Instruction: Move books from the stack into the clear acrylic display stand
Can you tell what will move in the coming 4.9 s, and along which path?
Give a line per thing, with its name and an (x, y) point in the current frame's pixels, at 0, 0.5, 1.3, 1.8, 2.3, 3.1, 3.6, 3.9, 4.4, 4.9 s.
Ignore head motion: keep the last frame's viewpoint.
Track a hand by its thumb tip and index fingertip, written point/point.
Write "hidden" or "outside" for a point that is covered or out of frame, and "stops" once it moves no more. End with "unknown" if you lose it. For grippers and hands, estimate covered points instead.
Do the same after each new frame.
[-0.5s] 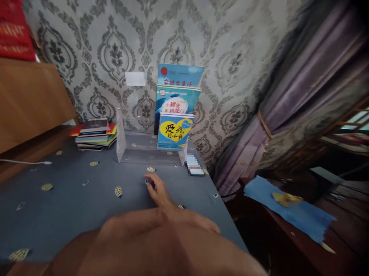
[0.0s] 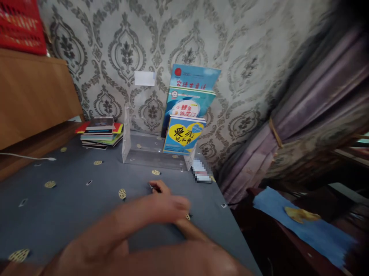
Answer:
dark blue illustrated book with brown back cover: (101, 123) (101, 123) (104, 122) (102, 126) (102, 125) (100, 131) (100, 135) (101, 141) (98, 150) (97, 166)
right hand: (153, 190)/(147, 184) (150, 188)/(145, 185) (154, 189)/(148, 188) (152, 188)/(146, 189) (152, 188)/(146, 190) (152, 189)/(146, 192) (152, 190)/(146, 193) stops

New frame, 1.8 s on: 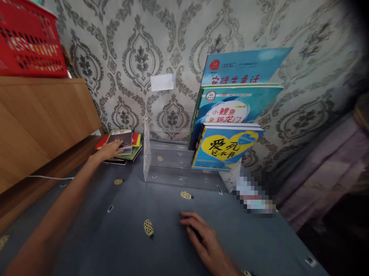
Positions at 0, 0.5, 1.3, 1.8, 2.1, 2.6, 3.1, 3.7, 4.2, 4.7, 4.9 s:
dark blue illustrated book with brown back cover: (120, 140) (120, 140) (118, 147) (118, 151) (119, 157) (117, 170) (117, 188) (116, 188) (119, 208) (141, 235) (157, 241)
left hand: (122, 149)/(123, 142) (123, 151)/(123, 144) (114, 160)/(117, 153) (116, 168)/(122, 155) (117, 176)/(123, 161) (112, 188)/(121, 172) (113, 201)/(117, 186) (117, 175)/(115, 170) (123, 190)/(123, 181) (147, 208)/(147, 195) (160, 212)/(160, 198)
right hand: (187, 226)/(178, 226) (187, 226)/(178, 228) (187, 228)/(178, 229) (187, 230)/(178, 231) (187, 231)/(178, 233) (186, 233)/(176, 233) (186, 233)/(176, 234) (186, 234)/(176, 234) (185, 233)/(176, 235) (186, 232)/(176, 230) (188, 232)/(176, 231)

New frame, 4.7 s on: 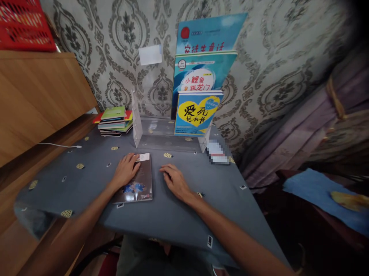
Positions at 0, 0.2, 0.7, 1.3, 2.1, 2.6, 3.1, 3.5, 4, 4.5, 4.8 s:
dark blue illustrated book with brown back cover: (134, 179) (144, 181) (172, 184) (173, 185) (172, 184) (173, 185) (174, 186) (173, 186) (173, 185) stops
left hand: (138, 163)/(139, 156) (148, 165)/(149, 157) (162, 165)/(169, 155) (163, 166)/(170, 154) (157, 158)/(162, 149) (158, 158)/(162, 151) (160, 160)/(165, 155) stops
right hand: (165, 173)/(157, 173) (165, 173)/(157, 172) (168, 171)/(163, 168) (171, 171)/(172, 160) (176, 170)/(176, 159) (176, 170)/(176, 160) (177, 169)/(178, 159) (180, 168)/(179, 159) (182, 166)/(181, 160) (184, 165)/(183, 159) (186, 164)/(183, 160)

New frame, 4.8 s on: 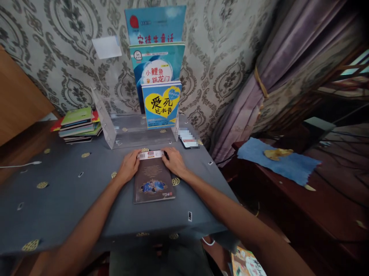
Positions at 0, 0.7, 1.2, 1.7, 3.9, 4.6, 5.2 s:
dark blue illustrated book with brown back cover: (153, 176) (153, 175) (153, 176) (153, 175) (162, 171) (164, 174) (162, 174)
left hand: (139, 158)/(143, 152) (134, 158)/(137, 152) (137, 157)/(135, 151) (137, 157)/(136, 151) (146, 163)/(150, 158) (147, 164)/(151, 159) (146, 158)/(150, 153)

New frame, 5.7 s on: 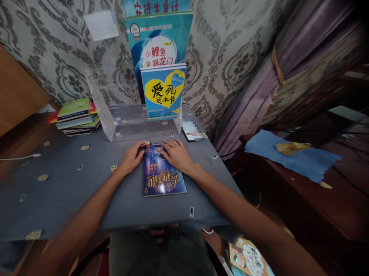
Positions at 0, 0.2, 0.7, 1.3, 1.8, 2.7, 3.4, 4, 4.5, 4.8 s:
dark blue illustrated book with brown back cover: (163, 169) (163, 169) (163, 168) (163, 169) (162, 168) (162, 168) (162, 170) (162, 169) (155, 166) (163, 168)
left hand: (144, 151)/(147, 144) (139, 150)/(145, 143) (138, 149)/(143, 141) (138, 150)/(143, 142) (139, 150)/(143, 142) (155, 163)/(156, 155) (156, 165)/(158, 155) (161, 154)/(172, 147) (147, 161)/(142, 154) (151, 173)/(145, 167)
right hand: (160, 151)/(160, 144) (154, 154)/(153, 147) (148, 158)/(142, 154) (147, 174)/(142, 171) (148, 196)/(142, 190) (151, 201)/(142, 192) (177, 207)/(171, 193) (172, 202)/(173, 189) (170, 153)/(172, 157) (153, 149)/(153, 152)

